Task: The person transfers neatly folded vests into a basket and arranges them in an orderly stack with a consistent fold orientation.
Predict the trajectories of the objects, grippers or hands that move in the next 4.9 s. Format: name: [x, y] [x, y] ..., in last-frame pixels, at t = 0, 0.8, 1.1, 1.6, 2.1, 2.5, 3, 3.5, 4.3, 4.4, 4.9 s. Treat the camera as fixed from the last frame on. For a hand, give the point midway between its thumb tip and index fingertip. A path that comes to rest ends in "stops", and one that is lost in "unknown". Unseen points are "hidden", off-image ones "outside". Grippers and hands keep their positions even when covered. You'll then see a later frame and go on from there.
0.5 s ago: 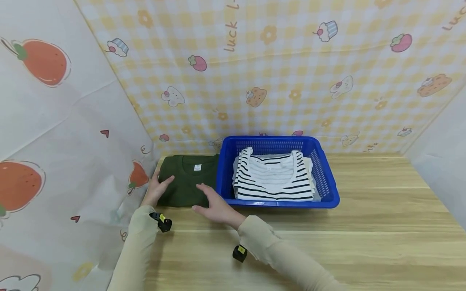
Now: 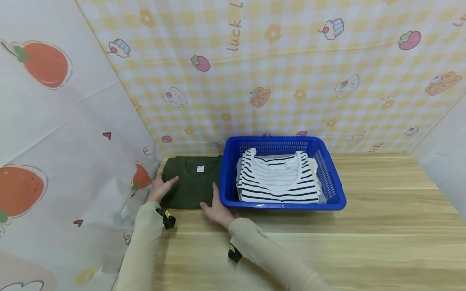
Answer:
folded dark green vest: [191, 182] [190, 182] [189, 183] [186, 190] [184, 194] [184, 195] [180, 195] [173, 193] [179, 180] [181, 180] [194, 174]
left hand: [165, 175] [163, 177] [162, 179] [159, 182] [159, 181] [157, 183] [154, 183] [146, 181] [150, 162] [151, 162] [156, 159]
right hand: [204, 193] [211, 189] stops

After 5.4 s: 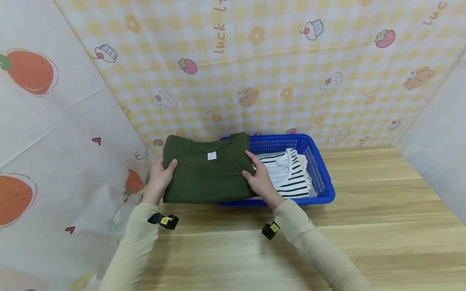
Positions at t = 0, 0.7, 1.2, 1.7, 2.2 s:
folded dark green vest: [208, 171] [237, 167] [253, 167] [261, 169] [265, 172]
left hand: [168, 158] [199, 154] [215, 152] [226, 154] [231, 156]
right hand: [240, 161] [270, 156] [285, 158] [295, 160] [298, 163]

